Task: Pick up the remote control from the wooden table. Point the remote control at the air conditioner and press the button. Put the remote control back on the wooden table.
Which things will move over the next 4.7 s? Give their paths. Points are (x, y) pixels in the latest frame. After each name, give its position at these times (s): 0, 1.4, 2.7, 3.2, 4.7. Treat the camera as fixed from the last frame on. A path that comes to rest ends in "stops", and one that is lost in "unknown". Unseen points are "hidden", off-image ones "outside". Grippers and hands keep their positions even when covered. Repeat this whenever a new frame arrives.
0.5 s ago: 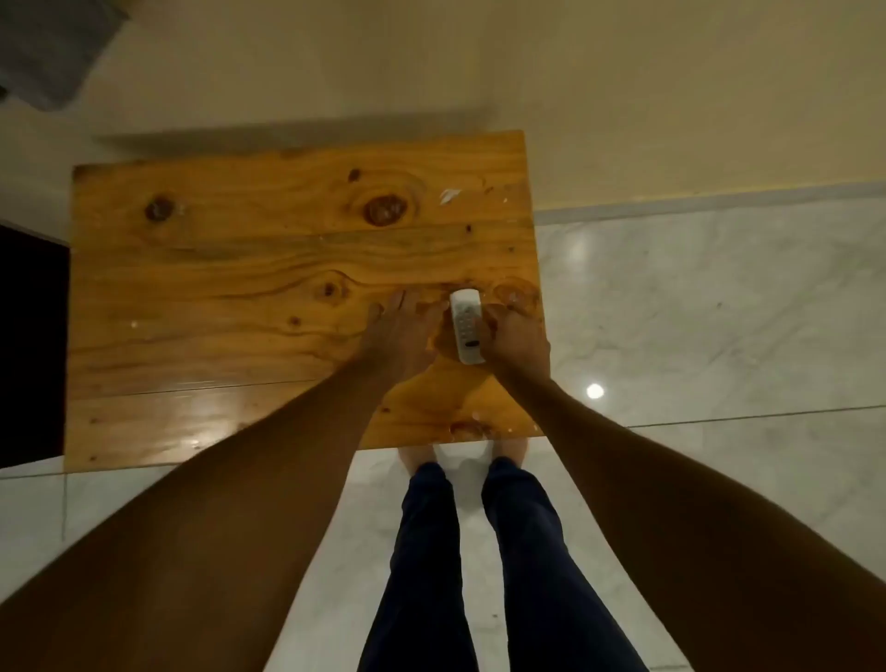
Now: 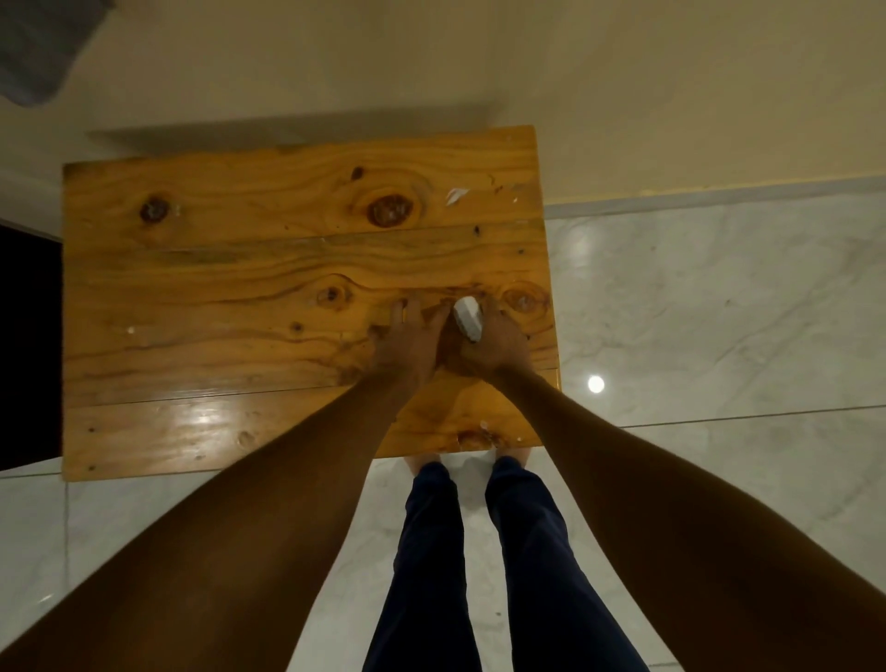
white remote control: (469, 321) hidden hidden outside (466, 324)

